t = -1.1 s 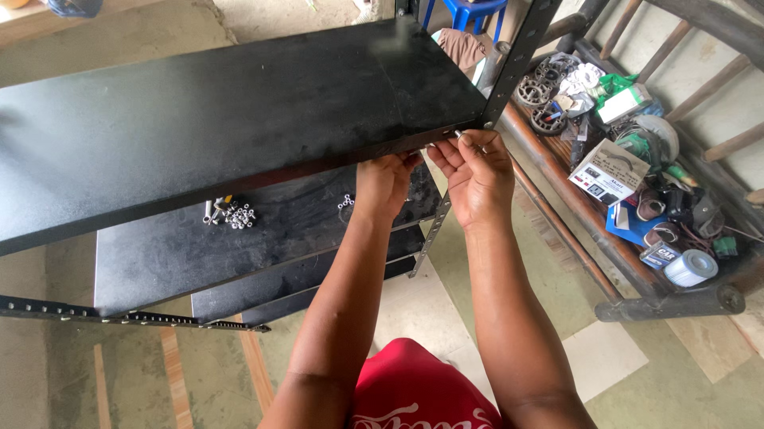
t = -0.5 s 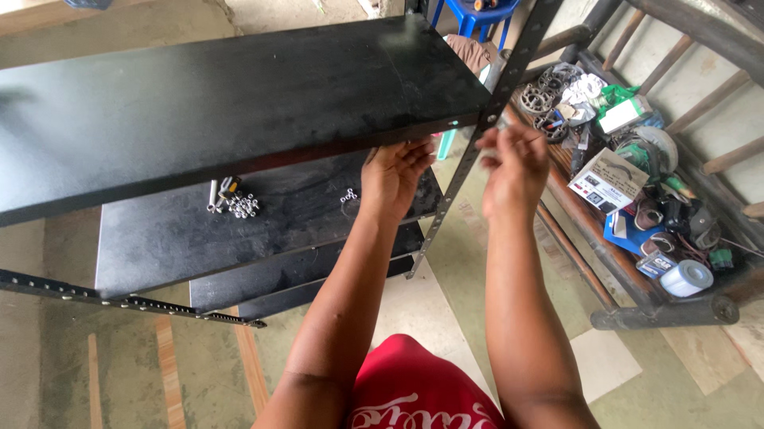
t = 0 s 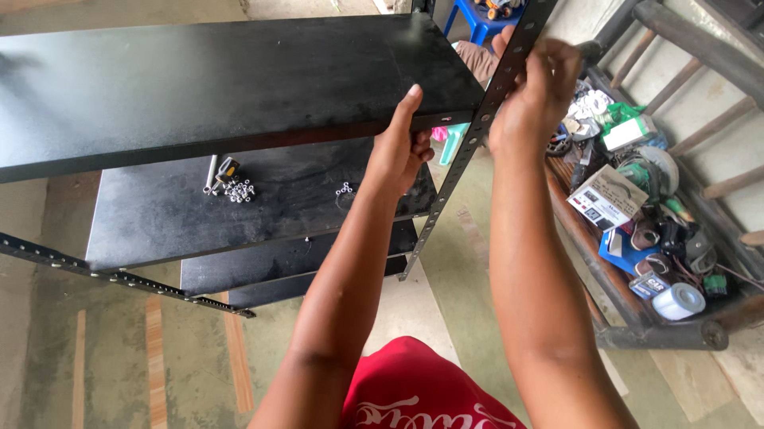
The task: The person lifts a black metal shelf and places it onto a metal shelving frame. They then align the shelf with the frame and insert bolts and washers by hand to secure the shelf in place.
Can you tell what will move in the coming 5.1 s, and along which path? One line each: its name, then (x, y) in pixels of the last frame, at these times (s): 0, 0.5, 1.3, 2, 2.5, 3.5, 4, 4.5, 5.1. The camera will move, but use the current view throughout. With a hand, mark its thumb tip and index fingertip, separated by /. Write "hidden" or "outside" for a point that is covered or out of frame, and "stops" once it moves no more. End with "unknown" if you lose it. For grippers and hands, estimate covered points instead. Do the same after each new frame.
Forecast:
left hand: (414, 95)/(418, 124) (422, 117)/(414, 130) (424, 118)/(419, 131) (424, 116)/(422, 132) (427, 114)/(425, 131) (428, 119)/(432, 120) (436, 120)/(441, 116) (431, 119)/(441, 119) (429, 118)/(437, 123)
right hand: (534, 50)/(540, 47) (544, 37)/(541, 35) (500, 126)/(508, 126) (448, 130)/(449, 130) (448, 125)/(462, 133) (451, 127)/(460, 127) (448, 127)/(455, 128) stops

